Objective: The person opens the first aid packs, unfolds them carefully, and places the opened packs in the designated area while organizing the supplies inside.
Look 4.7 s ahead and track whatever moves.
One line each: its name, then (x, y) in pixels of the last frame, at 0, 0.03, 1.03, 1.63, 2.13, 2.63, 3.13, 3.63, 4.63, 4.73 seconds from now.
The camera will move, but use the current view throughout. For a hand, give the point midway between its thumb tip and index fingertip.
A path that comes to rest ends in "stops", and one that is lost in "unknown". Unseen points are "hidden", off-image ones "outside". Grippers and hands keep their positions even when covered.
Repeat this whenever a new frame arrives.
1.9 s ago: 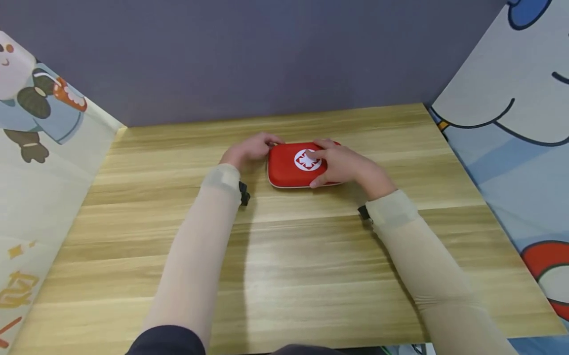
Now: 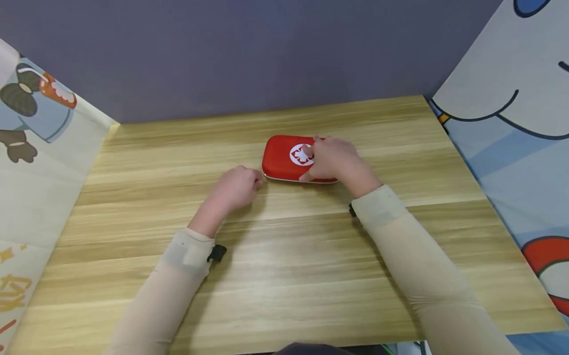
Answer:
left hand: (259, 186) (260, 186) (268, 188) (264, 187) (269, 186) (267, 187) (266, 188) (266, 198) (296, 220) (302, 220)
right hand: (305, 164) (305, 164) (293, 172) (297, 195) (294, 196) (288, 192) (286, 188) stops

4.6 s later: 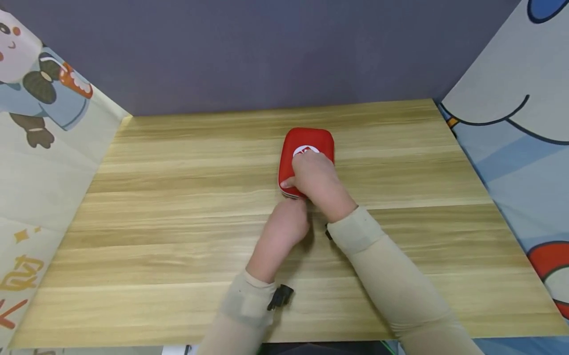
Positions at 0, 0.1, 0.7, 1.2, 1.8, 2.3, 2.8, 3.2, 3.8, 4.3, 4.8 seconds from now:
red zippered first aid case: (307, 160) (307, 160) (325, 167) (315, 174) (313, 170) (313, 168) (310, 169) (311, 172) (309, 163) stops
left hand: (303, 215) (309, 216) (291, 210) (272, 195) (270, 197) (273, 202) (275, 201) (282, 173) (285, 164) stops
right hand: (294, 180) (294, 180) (319, 184) (313, 179) (310, 171) (310, 170) (315, 175) (324, 175) (327, 165) stops

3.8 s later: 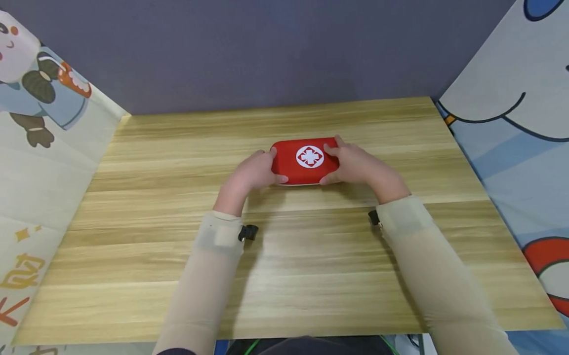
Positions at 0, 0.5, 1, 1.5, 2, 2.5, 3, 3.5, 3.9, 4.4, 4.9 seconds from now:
red zippered first aid case: (308, 162) (308, 161) (307, 163) (306, 163) (307, 161) (308, 159) (306, 152) (298, 151) (297, 153) (296, 162) (297, 164)
left hand: (283, 163) (284, 166) (283, 167) (283, 167) (282, 159) (280, 145) (271, 138) (257, 140) (255, 141) (253, 157) (254, 160)
right hand: (325, 163) (324, 163) (325, 165) (326, 166) (330, 150) (344, 159) (343, 161) (341, 163) (345, 160) stops

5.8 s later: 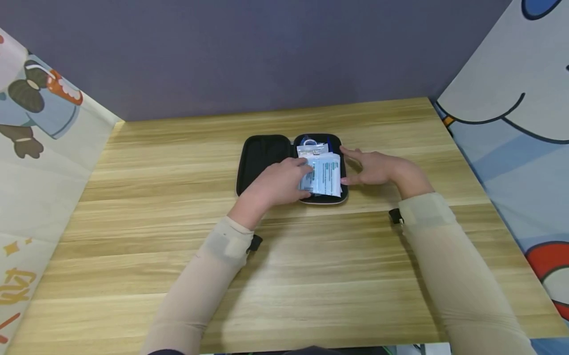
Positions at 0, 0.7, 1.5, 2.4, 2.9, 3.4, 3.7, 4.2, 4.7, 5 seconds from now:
white and green gauze packet: (320, 175) (263, 126) (242, 157) (250, 157) (266, 160) (267, 153) (267, 155) (270, 155) (263, 154) (263, 154)
cotton swab packet: (313, 151) (313, 151) (313, 151) (313, 151) (313, 151) (313, 151) (313, 151) (313, 151) (314, 166) (318, 162)
left hand: (314, 183) (242, 117) (233, 134) (238, 140) (255, 149) (251, 146) (254, 150) (265, 147) (313, 161) (315, 153)

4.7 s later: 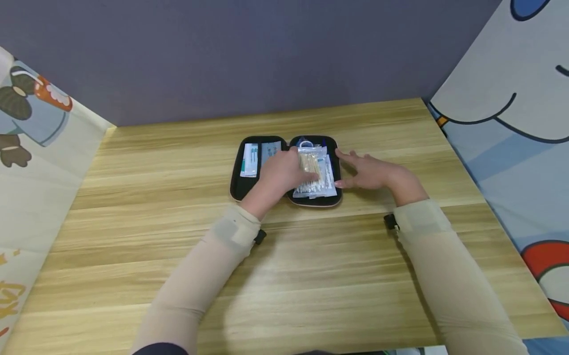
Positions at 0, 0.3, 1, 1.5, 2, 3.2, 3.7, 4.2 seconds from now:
cotton swab packet: (311, 172) (314, 167) (309, 161) (267, 135) (240, 157) (264, 162) stops
left hand: (309, 163) (311, 155) (302, 148) (265, 128) (238, 148) (256, 150) (256, 150) (302, 146)

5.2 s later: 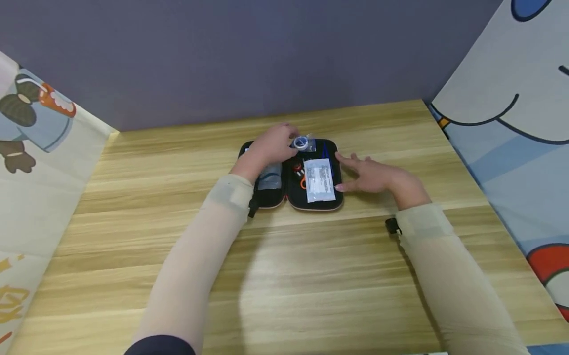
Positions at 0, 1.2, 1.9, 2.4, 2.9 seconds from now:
small wrapped tape roll: (301, 143) (244, 192) (260, 197) (265, 198) (266, 197)
left hand: (302, 142) (245, 191) (254, 193) (255, 191) (257, 181)

